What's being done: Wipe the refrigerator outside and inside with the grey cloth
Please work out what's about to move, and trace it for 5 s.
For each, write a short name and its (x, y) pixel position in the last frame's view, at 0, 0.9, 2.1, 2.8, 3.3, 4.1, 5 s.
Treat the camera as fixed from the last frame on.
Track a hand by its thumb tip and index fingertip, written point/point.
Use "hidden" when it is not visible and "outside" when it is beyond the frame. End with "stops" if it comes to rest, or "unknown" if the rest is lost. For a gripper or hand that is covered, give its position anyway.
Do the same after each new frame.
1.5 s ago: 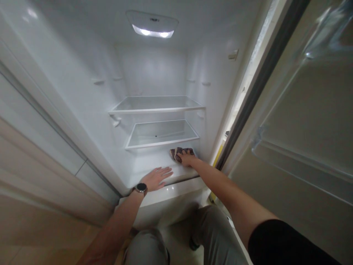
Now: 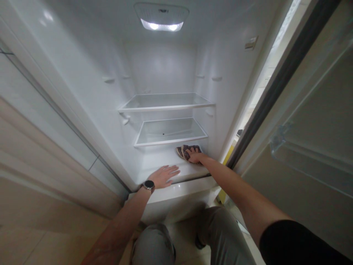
grey patterned cloth: (189, 152) (188, 152) (188, 152) (189, 151) (186, 154) (181, 198) (186, 254)
left hand: (171, 180)/(180, 172) (171, 181)/(180, 172) (171, 180)/(180, 172) (172, 181)/(180, 172) (172, 181)/(181, 171) (163, 197)/(167, 189) (169, 233)/(162, 215)
right hand: (189, 162)/(185, 151) (188, 162)/(185, 150) (187, 161)/(185, 150) (188, 160)/(185, 150) (187, 161)/(184, 155) (191, 187)/(180, 195) outside/(192, 236)

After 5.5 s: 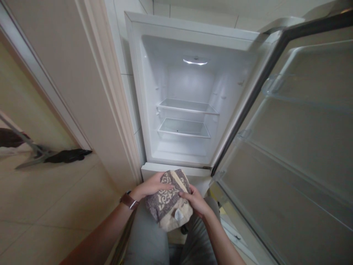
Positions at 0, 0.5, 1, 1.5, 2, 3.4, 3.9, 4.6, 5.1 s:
grey patterned cloth: (170, 199) (172, 201) (165, 205) (163, 206) (162, 207) (169, 208) (184, 208) (199, 175) (195, 126)
left hand: (175, 187)/(176, 179) (172, 186)/(174, 179) (173, 196)/(172, 190) (170, 195)/(168, 189) (169, 197)/(167, 191) (175, 199)/(173, 192) (182, 192)/(180, 188) (170, 162)/(171, 159) (167, 153)/(169, 149)
right hand: (179, 194)/(177, 187) (184, 189)/(177, 190) (199, 194)/(196, 193) (215, 199)/(210, 199) (222, 198)/(215, 197) (204, 211)/(198, 205) (197, 211)/(186, 209) (200, 174)/(204, 169) (194, 136)/(192, 126)

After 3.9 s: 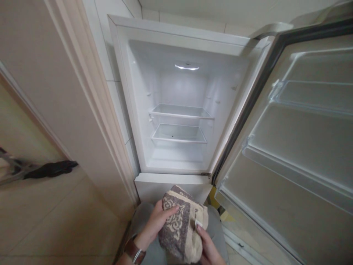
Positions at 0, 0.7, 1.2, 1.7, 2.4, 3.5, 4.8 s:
grey patterned cloth: (183, 225) (197, 184) (190, 131) (186, 140) (189, 137) (193, 132) (193, 134)
left hand: (180, 207)/(177, 201) (166, 171)/(167, 168) (162, 161)/(165, 156) stops
right hand: (198, 227)/(185, 224) (198, 183)/(202, 177) (190, 142)/(187, 132) (177, 136)/(181, 134) (182, 133)/(184, 131) (186, 131)/(187, 128) (187, 133)/(187, 130)

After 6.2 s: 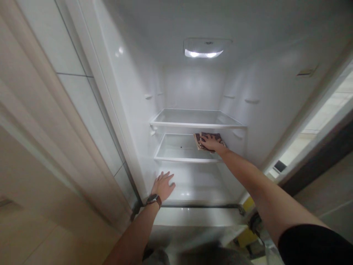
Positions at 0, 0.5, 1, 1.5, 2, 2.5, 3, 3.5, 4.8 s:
grey patterned cloth: (209, 141) (209, 150) (207, 147) (205, 142) (185, 139) (175, 144) (173, 148) (173, 143) (186, 140)
right hand: (199, 141)/(201, 137) (199, 150)/(199, 144) (198, 148)/(199, 142) (195, 142)/(197, 138) (173, 139)/(176, 134) (160, 145)/(165, 140) (155, 153)/(162, 146) (159, 144)/(163, 138) (174, 140)/(178, 137)

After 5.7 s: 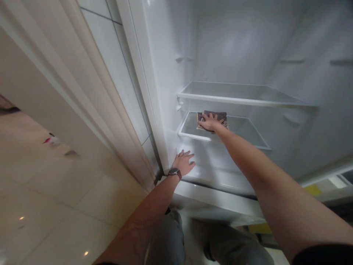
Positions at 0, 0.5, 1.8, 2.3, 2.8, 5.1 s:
grey patterned cloth: (212, 121) (218, 118) (232, 134) (231, 133) (229, 129) (242, 124)
right hand: (198, 121)/(202, 116) (208, 117)/(211, 113) (219, 135)/(220, 128) (218, 132)/(220, 126) (217, 128)/(219, 123) (232, 124)/(233, 120)

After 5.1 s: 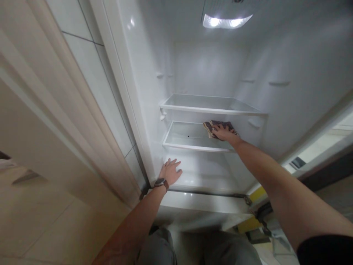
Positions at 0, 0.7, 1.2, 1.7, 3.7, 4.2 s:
grey patterned cloth: (220, 130) (223, 136) (223, 138) (221, 135) (219, 132) hidden
right hand: (212, 131)/(213, 127) (215, 139)/(215, 133) (215, 140)/(214, 134) (214, 136)/(213, 131) (211, 133)/(211, 129) unknown

